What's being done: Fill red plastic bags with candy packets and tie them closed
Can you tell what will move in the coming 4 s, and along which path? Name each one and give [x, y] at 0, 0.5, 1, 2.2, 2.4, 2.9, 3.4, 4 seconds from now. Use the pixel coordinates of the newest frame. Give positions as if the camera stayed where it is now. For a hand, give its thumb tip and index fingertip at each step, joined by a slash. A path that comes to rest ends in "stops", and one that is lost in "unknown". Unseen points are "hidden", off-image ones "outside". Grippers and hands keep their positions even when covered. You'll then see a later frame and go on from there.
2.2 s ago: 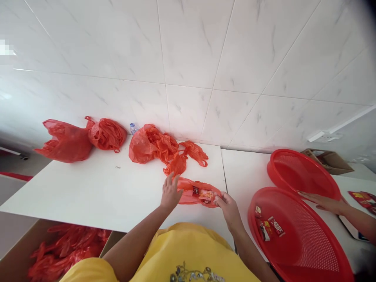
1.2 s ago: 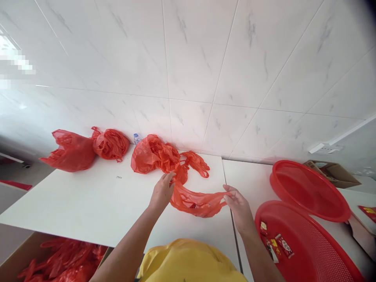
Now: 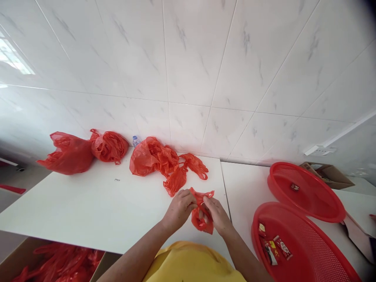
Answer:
red plastic bag: [202, 215] [199, 219] [198, 213] [157, 210] [152, 210] [111, 194] stops
red plastic bag: [175, 180] [175, 180] [175, 180] [175, 180] [175, 180] [175, 180] [186, 186] [199, 193]
right hand: [204, 197]/[202, 215] [203, 207]/[199, 202] [206, 200]/[202, 196] [203, 229]/[199, 226] [207, 229]/[205, 228] [209, 227]/[208, 230] [207, 219]/[206, 218] [216, 193]/[216, 192]

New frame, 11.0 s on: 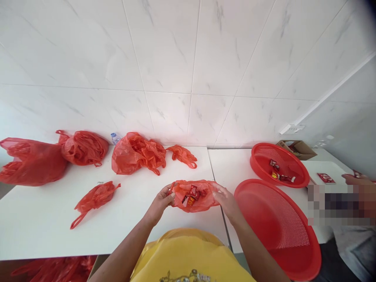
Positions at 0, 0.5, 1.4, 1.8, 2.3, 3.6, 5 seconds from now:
red plastic bag: [195, 197] [194, 199] [188, 202] [185, 191] [183, 192] [184, 191] hidden
bunch of candy packets: [192, 196] [190, 198] [190, 205] hidden hidden hidden hidden
left hand: [176, 193]/[179, 184] [174, 191]/[174, 184] [163, 190]/[163, 182] [154, 183]/[159, 176] [172, 178]/[174, 178] [176, 176]/[176, 180] unknown
right hand: [213, 192]/[211, 184] [214, 203]/[219, 206] [215, 192]/[214, 192] [214, 178]/[212, 180] [184, 174]/[184, 176] [182, 177]/[182, 179] [200, 213]/[201, 213]

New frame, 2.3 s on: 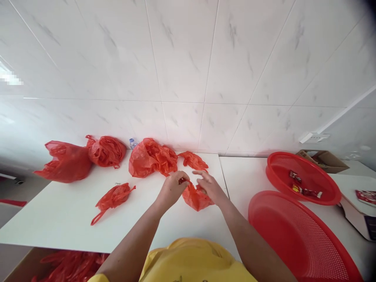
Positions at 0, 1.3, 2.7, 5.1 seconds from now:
right hand: [198, 179]/[197, 181] [195, 182]/[195, 184] [212, 223]/[212, 223] [211, 221]/[213, 221]

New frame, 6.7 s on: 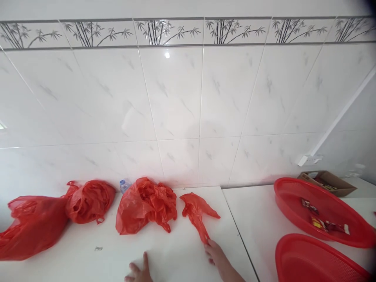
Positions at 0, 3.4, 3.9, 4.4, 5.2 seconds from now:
red plastic bag: [198, 213] outside outside outside outside

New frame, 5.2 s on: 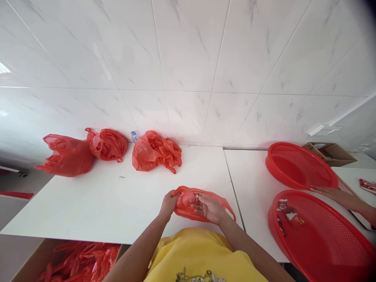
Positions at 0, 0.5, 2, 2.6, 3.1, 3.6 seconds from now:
round red plastic basket: [320, 237] [320, 237] [293, 233] [274, 224] stops
dark red candy packet: [281, 226] [281, 226] [281, 226] [281, 226] [263, 215] [247, 205]
right hand: [199, 196]/[195, 197] [198, 196]/[195, 201] [244, 208]/[243, 209] [253, 208]/[250, 205] unknown

